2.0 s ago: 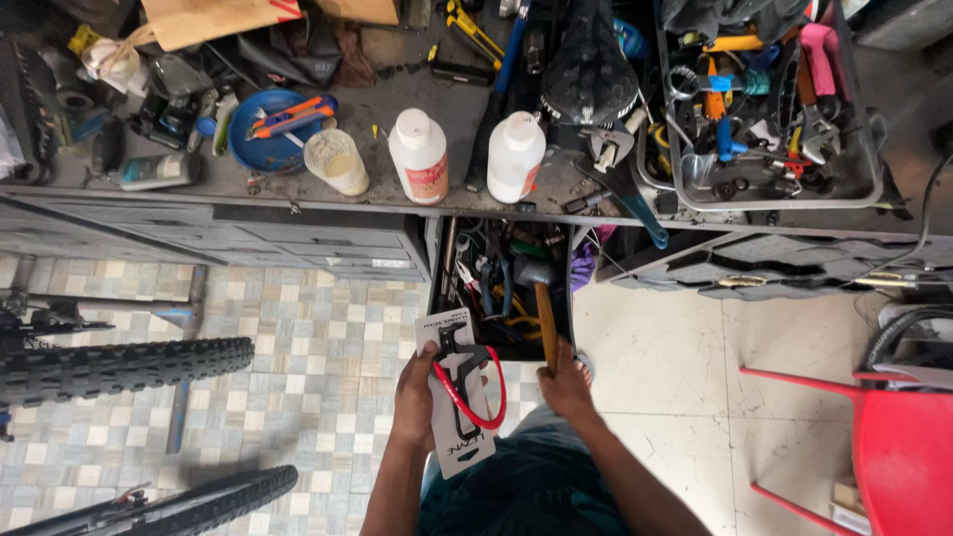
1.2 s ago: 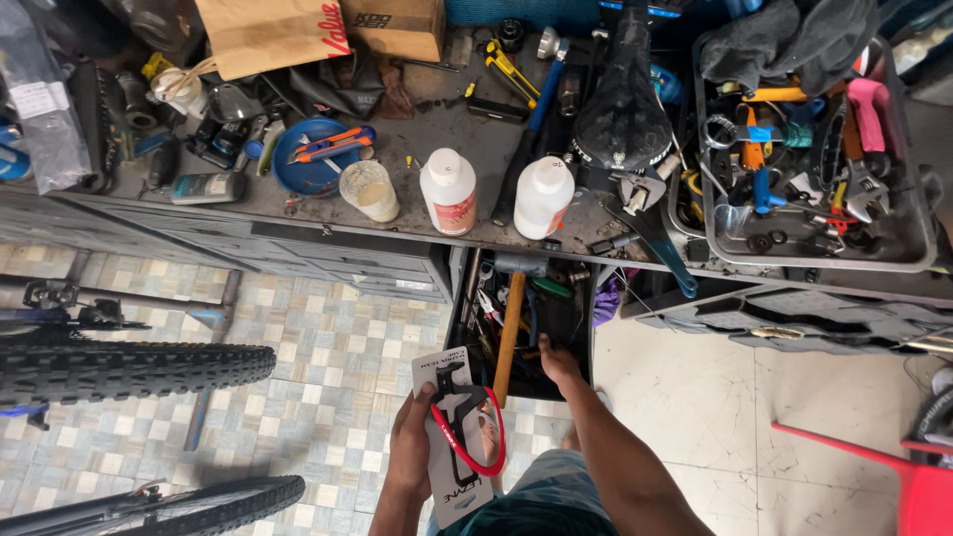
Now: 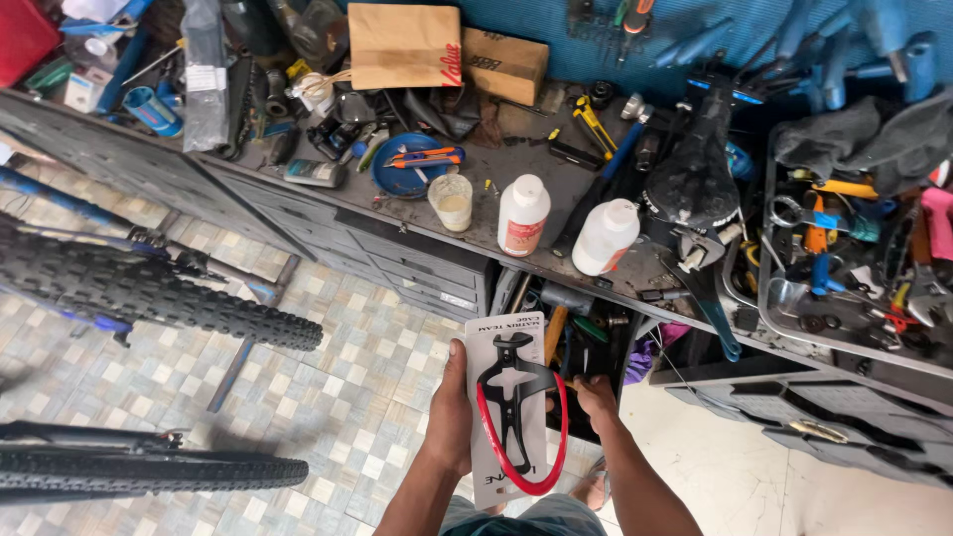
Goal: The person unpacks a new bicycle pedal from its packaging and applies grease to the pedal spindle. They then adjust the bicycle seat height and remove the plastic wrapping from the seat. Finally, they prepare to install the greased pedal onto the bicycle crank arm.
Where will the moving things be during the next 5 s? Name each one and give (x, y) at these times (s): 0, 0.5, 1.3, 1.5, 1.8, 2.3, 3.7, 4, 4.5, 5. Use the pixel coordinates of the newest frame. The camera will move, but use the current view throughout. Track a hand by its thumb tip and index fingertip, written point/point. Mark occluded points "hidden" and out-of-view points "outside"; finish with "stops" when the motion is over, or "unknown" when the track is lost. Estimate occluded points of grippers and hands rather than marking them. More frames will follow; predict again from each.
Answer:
red and black bottle cage: (520, 412) (549, 386) (569, 405) (576, 406) (612, 410) (907, 509) outside outside outside outside
white cardboard backing card: (508, 409) (521, 374) (532, 379) (539, 379) (572, 382) (893, 443) outside outside outside outside
blue-handled screwdriver: hidden (660, 359) (618, 391) (625, 390) (662, 404) outside outside outside outside outside
left hand: (455, 346)/(510, 349) (476, 323)/(517, 314) (496, 342)/(537, 342) (500, 340)/(544, 342) (546, 350)/(578, 351) (874, 440)/(864, 438) outside outside outside outside
right hand: (572, 369)/(588, 375) (679, 380)/(673, 363) (613, 411)/(628, 375) (622, 413)/(637, 377) (652, 422)/(677, 391) outside outside outside outside outside

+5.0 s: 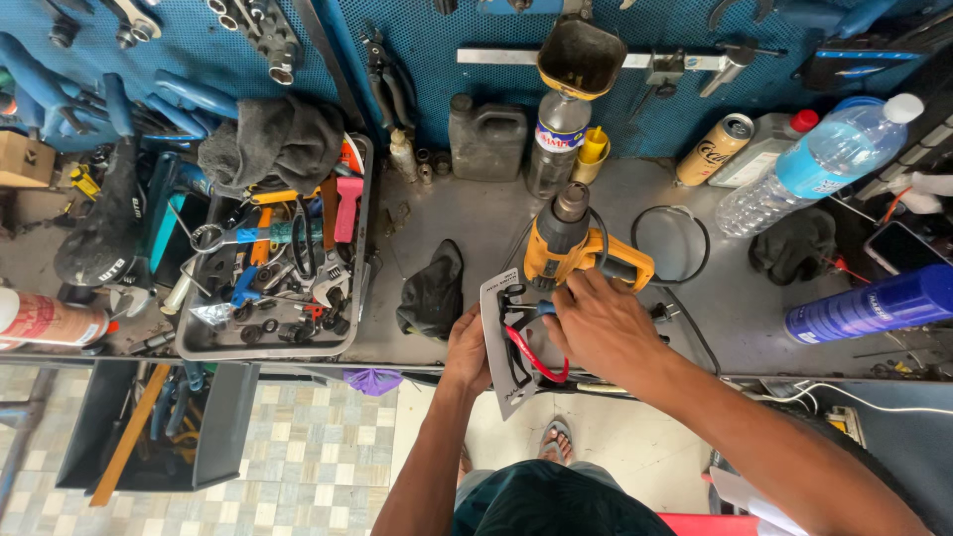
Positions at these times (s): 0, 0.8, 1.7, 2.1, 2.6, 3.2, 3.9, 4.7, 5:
red and black bottle cage: (530, 342) (527, 327) (519, 316) (534, 312) (500, 295) (511, 293) (512, 288) stops
white cardboard backing card: (506, 342) (509, 336) (507, 321) (522, 320) (485, 312) (509, 300) (501, 285) stops
blue-handled screwdriver: (543, 308) (538, 302) (558, 302) (568, 292) (592, 293) (617, 292) (542, 309) stops
left hand: (491, 303)/(506, 299) (487, 295)/(495, 291) (483, 288)/(489, 283) (490, 287)/(488, 284) (456, 284)/(497, 278) (505, 310)/(493, 272) (500, 297)/(494, 274) (500, 293)/(498, 292) (500, 293)/(495, 292)
right hand: (547, 320)/(564, 299) (542, 318)/(553, 297) (542, 311)/(548, 298) (560, 300)/(560, 292) (593, 306)/(603, 285) (623, 317)/(641, 291) (549, 329)/(566, 309) (547, 306)/(578, 318) (540, 315)/(569, 315)

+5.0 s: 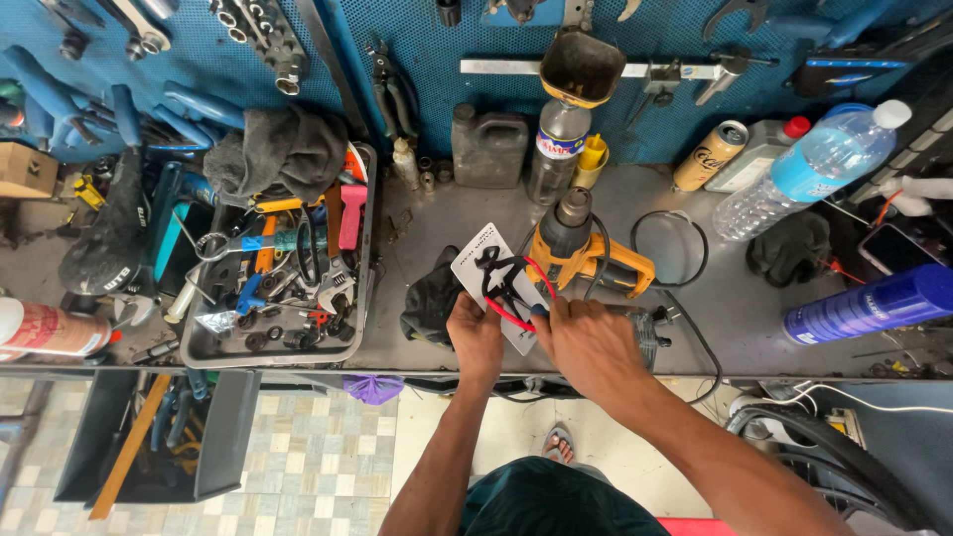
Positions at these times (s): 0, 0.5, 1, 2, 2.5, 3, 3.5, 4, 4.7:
red and black bottle cage: (514, 290) (516, 286) (507, 291) (512, 293) (503, 290) (534, 290) (533, 293) (533, 296) (542, 291)
white cardboard backing card: (499, 289) (502, 292) (492, 295) (486, 293) (489, 296) (509, 300) (511, 303) (505, 307) (540, 311)
blue-handled screwdriver: (538, 311) (542, 314) (533, 308) (533, 313) (555, 293) (567, 270) (568, 269) (567, 270) (579, 267)
left hand: (499, 299)/(494, 297) (499, 298)/(496, 296) (495, 305)/(488, 296) (495, 295)/(484, 287) (487, 292)/(478, 279) (480, 311)/(500, 308) (510, 315)/(517, 303) (499, 298)/(521, 306) (498, 314)/(487, 281)
right hand: (538, 318)/(566, 319) (541, 322)/(569, 294) (544, 321)/(554, 300) (544, 322)/(565, 300) (559, 311)/(584, 288) (553, 284)/(549, 280) (549, 281)/(550, 288) (548, 283)/(551, 292) (562, 278)/(561, 279)

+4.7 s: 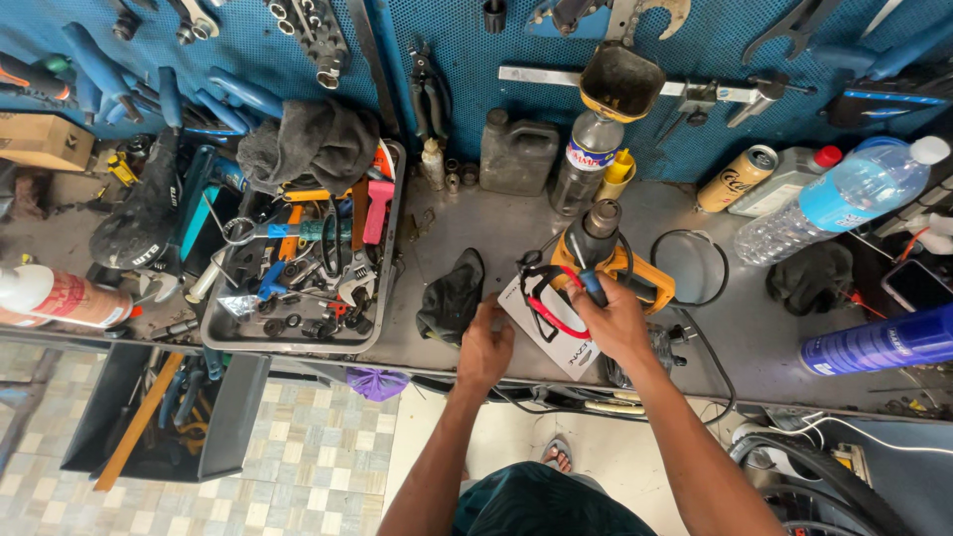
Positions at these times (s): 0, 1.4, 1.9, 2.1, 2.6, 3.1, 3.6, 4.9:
red and black bottle cage: (551, 302) (451, 315) (492, 331) (524, 315) hidden hidden hidden hidden
white cardboard backing card: (548, 322) (554, 305) (573, 306) (573, 306) (573, 306) hidden hidden hidden
blue-handled screwdriver: (590, 280) (566, 344) (599, 350) (599, 350) hidden hidden hidden hidden
left hand: (506, 322)/(497, 289) (457, 325)/(463, 311) (464, 356)/(455, 321) (443, 369)/(423, 332) (374, 450)/(370, 431) outside outside outside
right hand: (571, 290)/(571, 291) (570, 348)/(576, 318) (516, 327)/(506, 336) (547, 310)/(539, 312) unknown

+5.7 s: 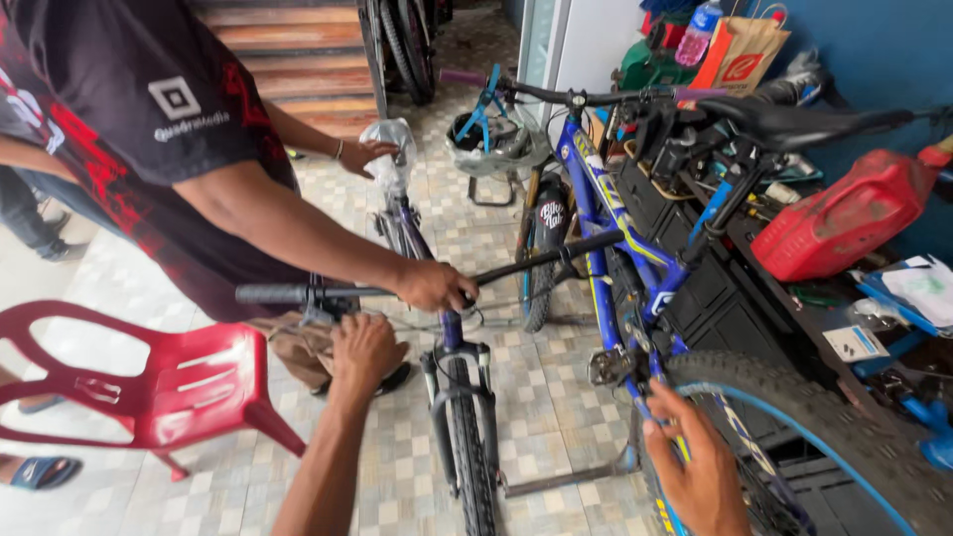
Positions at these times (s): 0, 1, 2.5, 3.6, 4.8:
blue-purple Marlin bicycle: (447, 320) (495, 389) outside outside outside
clear plastic seat wrap: (389, 153) (389, 153) (389, 153) (496, 503) (587, 532)
left hand: (406, 342)/(376, 311) (446, 458)/(436, 452) (446, 513)/(465, 501) outside outside
right hand: (647, 427)/(657, 386) (581, 507)/(595, 486) outside outside outside

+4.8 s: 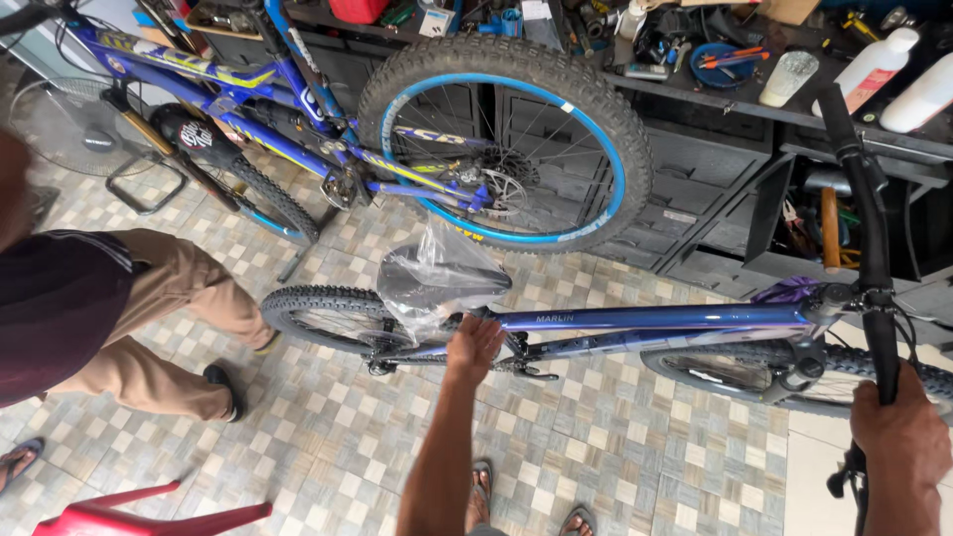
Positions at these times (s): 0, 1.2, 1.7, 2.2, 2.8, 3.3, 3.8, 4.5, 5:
blue-purple Marlin bicycle: (633, 320) (615, 305) (599, 321) (638, 347) (687, 349) (746, 340) (759, 374) (787, 324) (763, 311)
clear plastic seat wrap: (435, 283) (412, 259) (363, 268) (375, 285) (394, 279) (648, 284) (828, 47) outside (801, 20)
left hand: (467, 314)/(485, 313) (489, 288)/(462, 272) (405, 225)/(379, 225) (389, 301)/(366, 296) (337, 268)/(338, 273) (596, 253)/(597, 233) (804, 96)/(834, 51) (801, 24)/(784, 20) (531, 249)/(501, 238)
right hand: (866, 388)/(901, 375) (812, 356)/(845, 325) (819, 386)/(850, 356) (866, 408)/(897, 391) (929, 420)/outside outside outside outside outside

